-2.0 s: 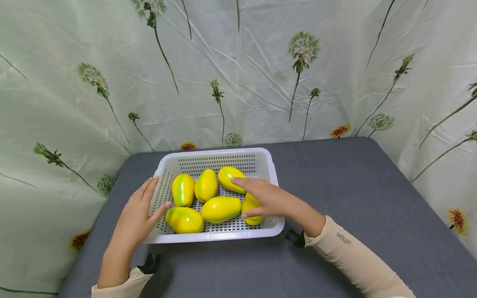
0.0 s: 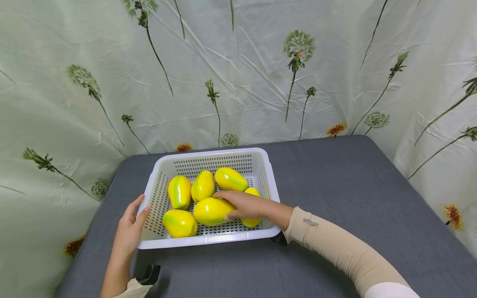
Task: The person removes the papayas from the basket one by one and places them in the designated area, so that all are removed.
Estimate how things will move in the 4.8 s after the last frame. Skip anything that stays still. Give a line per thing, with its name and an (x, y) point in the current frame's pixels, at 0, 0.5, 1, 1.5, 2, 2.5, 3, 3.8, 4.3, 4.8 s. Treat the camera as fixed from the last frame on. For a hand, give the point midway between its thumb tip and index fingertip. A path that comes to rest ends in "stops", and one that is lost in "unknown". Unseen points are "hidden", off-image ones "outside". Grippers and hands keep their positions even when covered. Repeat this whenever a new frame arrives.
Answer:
yellow papaya: (215, 211) (213, 199) (230, 188) (255, 175) (287, 166) (291, 174) stops
right hand: (215, 208) (217, 198) (235, 187) (260, 176) (291, 167) (294, 173) (294, 176) (292, 170) (269, 171) (245, 189)

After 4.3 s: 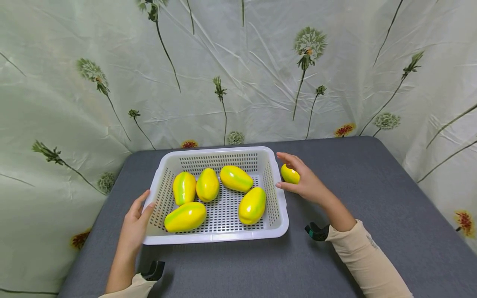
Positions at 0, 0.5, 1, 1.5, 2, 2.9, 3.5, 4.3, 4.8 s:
yellow papaya: (253, 206) (253, 206) (253, 206) (248, 209) (244, 207) (243, 182) (279, 166) (320, 165) (320, 172)
right hand: (275, 171) (251, 188) (249, 202) (244, 210) (240, 208) (241, 180) (276, 164) (319, 161) (320, 167)

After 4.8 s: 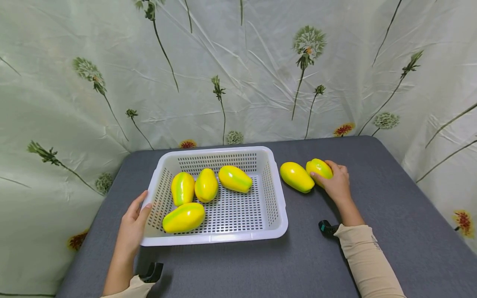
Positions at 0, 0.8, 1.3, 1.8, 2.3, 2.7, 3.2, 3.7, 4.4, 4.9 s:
right hand: (319, 167) (318, 158) (298, 142) (247, 142) (221, 155) (220, 163) (226, 171) (228, 184) (226, 177) (228, 166)

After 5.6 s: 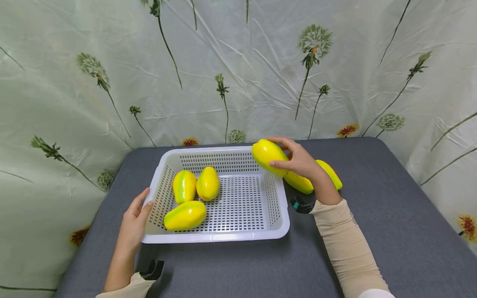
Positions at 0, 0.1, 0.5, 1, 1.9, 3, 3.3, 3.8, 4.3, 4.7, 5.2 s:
yellow papaya: (271, 157) (280, 156) (315, 154) (343, 162) (346, 174) stops
right hand: (267, 151) (276, 149) (313, 146) (342, 154) (344, 163) (299, 139) (270, 137) (222, 153) (199, 171) (197, 181) (201, 186)

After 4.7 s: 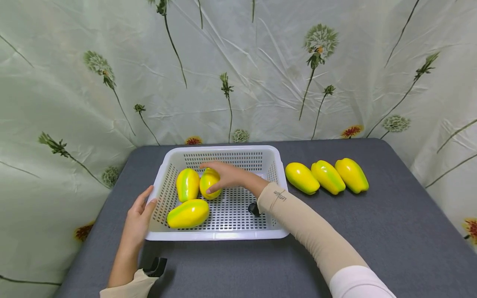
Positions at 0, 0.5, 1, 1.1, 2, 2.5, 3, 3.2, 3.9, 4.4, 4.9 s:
yellow papaya: (210, 184) (213, 185) (212, 181) (212, 179) (221, 163) (251, 161) (285, 172) (299, 178) (304, 201) (304, 205) (305, 200)
right hand: (200, 180) (205, 184) (205, 179) (205, 178) (218, 163) (250, 162) (288, 174) (302, 180) (307, 203) (305, 206) (307, 194)

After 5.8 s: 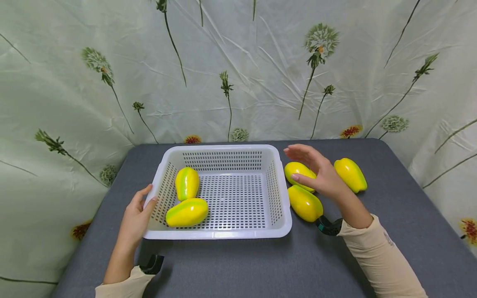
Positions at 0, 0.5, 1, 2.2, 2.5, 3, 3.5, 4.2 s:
yellow papaya: (187, 213) (187, 213) (187, 213) (187, 213) (186, 213) (187, 206) (189, 193) (204, 171)
right hand: (289, 162) (247, 156) (215, 165) (190, 208) (190, 208) (191, 202) (194, 188) (212, 169)

